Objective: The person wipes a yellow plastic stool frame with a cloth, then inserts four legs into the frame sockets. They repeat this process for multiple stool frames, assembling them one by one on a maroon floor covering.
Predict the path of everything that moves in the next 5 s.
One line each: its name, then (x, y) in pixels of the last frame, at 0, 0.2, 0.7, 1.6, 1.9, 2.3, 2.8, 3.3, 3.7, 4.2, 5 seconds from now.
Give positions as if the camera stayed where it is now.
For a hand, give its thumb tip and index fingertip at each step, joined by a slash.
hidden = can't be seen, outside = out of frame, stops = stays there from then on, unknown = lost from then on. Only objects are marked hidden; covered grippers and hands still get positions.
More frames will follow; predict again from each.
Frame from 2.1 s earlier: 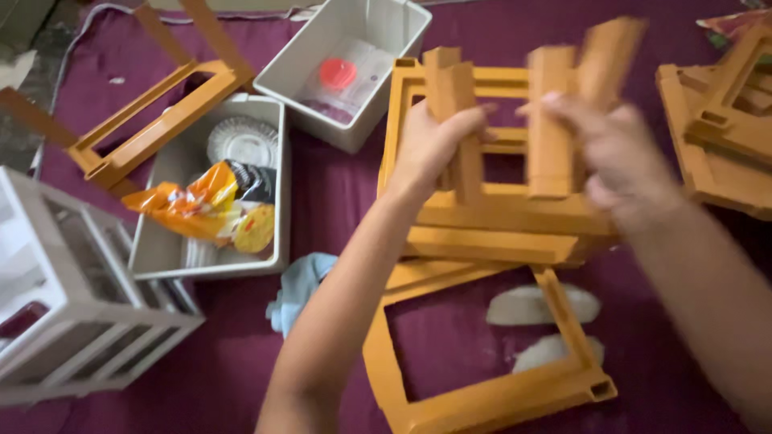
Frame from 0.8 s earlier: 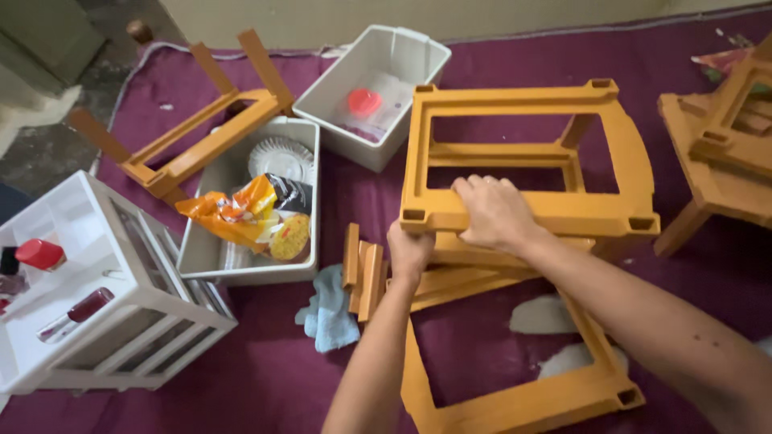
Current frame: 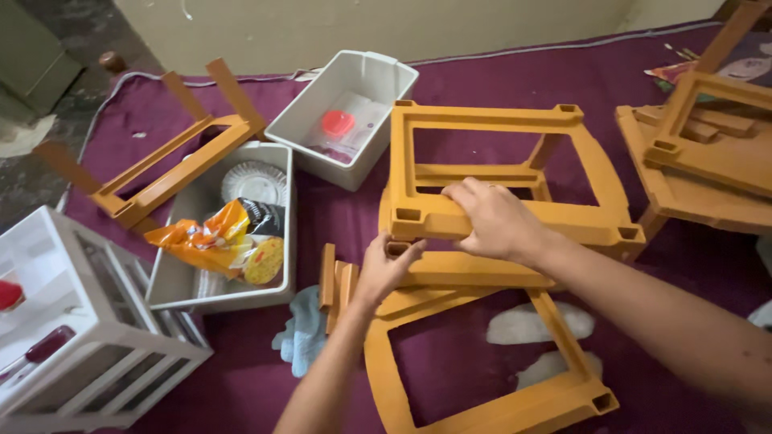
yellow plastic stool frame: (507, 175) (517, 169) (509, 181) (509, 178) (507, 177) (506, 180) (534, 100) (674, 173) (576, 138) (544, 93) (342, 79)
yellow plastic stool frame with legs: (473, 227) (473, 227) (473, 227) (473, 227) (473, 227) (485, 218) (483, 223) (498, 214) (498, 214) (498, 214) (505, 222)
single yellow plastic leg: hidden hidden hidden hidden hidden hidden (613, 227) (541, 298) (487, 266) (397, 215) (330, 213)
left hand: (422, 247)/(412, 242) (383, 227)/(384, 208) (418, 136)/(412, 119) (402, 193)/(398, 186) (438, 269)/(431, 272) (513, 292)/(511, 255) (520, 297)/(509, 255) (482, 185)/(497, 187) (519, 164)/(498, 136) (462, 102)/(472, 96) (284, 110)/(285, 98)
right hand: (456, 239)/(448, 191) (467, 243)/(462, 189) (474, 151)/(477, 101) (544, 263)/(562, 240) (577, 169)/(608, 141) (512, 134)/(505, 98) (572, 85)/(576, 75) (679, 96)/(693, 96) (609, 131)/(622, 149) (664, 122)/(631, 130) (426, 258)/(431, 262)

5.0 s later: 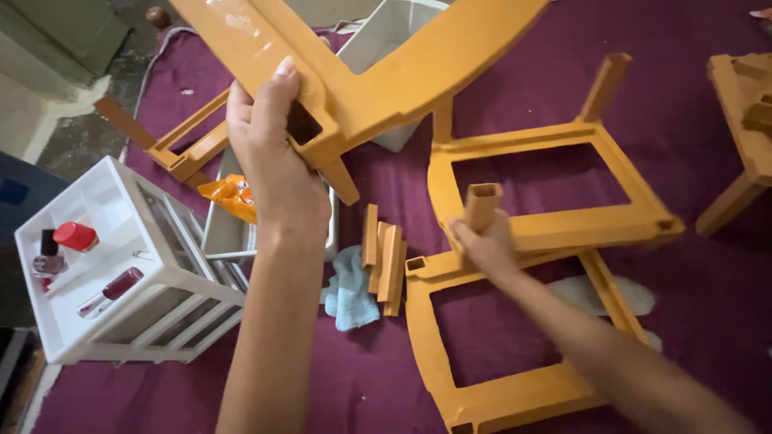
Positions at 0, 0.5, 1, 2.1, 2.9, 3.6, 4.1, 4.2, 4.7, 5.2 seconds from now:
yellow plastic stool frame: (356, 30) (371, 38) (424, 34) (477, 43) (554, 7) outside (405, 28) (400, 31) (387, 47) (368, 53)
yellow plastic stool frame with legs: (537, 187) (552, 218) (523, 186) (509, 181) (504, 172) stops
single yellow plastic leg: (340, 181) (361, 186) (384, 193) (412, 162) (619, 190) (563, 221) (452, 110) (441, 99) (402, 60) (410, 81)
left hand: (284, 71)/(288, 57) (307, 81)/(311, 69) (346, 94)/(347, 84) (364, 94)/(378, 84) (492, 99)/(498, 86) (362, 46)/(398, 38) (313, 89)/(337, 69) (309, 92)/(333, 73) (296, 107)/(316, 92) (284, 113)/(304, 98)
right hand: (453, 223)/(458, 227) (660, 189)/(657, 182) (632, 144)/(678, 133) (595, 144)/(591, 150) (525, 205)/(527, 145) (511, 186)/(510, 162) (440, 96)/(441, 81) (430, 94)/(429, 78) (434, 92)/(429, 77) (424, 112)/(418, 99)

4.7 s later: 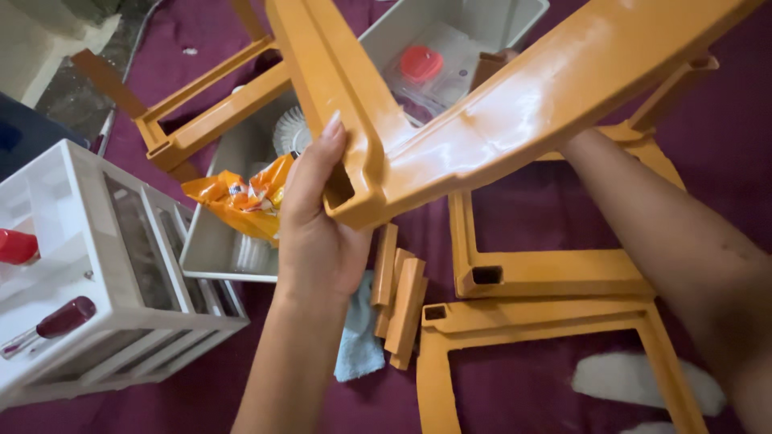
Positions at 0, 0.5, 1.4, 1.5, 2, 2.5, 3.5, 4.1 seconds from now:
yellow plastic stool frame: (464, 48) (431, 54) (401, 69) (402, 70) (417, 75) (424, 80) (491, 112) (524, 98)
single yellow plastic leg: (487, 72) (494, 106) (505, 165) (499, 169) hidden hidden (464, 123) (468, 127)
left hand: (329, 131)/(361, 108) (310, 137)/(341, 115) (300, 152)/(333, 135) (308, 159)/(331, 135) (323, 168)/(346, 144) (330, 164)/(353, 146) (362, 185)/(385, 174) (364, 184)/(383, 184)
right hand: (491, 102)/(487, 81) (475, 124)/(467, 105) (493, 114)/(484, 117) (503, 110)/(494, 109) (495, 97)/(495, 80) (472, 119)/(474, 99) (467, 128)/(472, 109) (534, 125)/(520, 113)

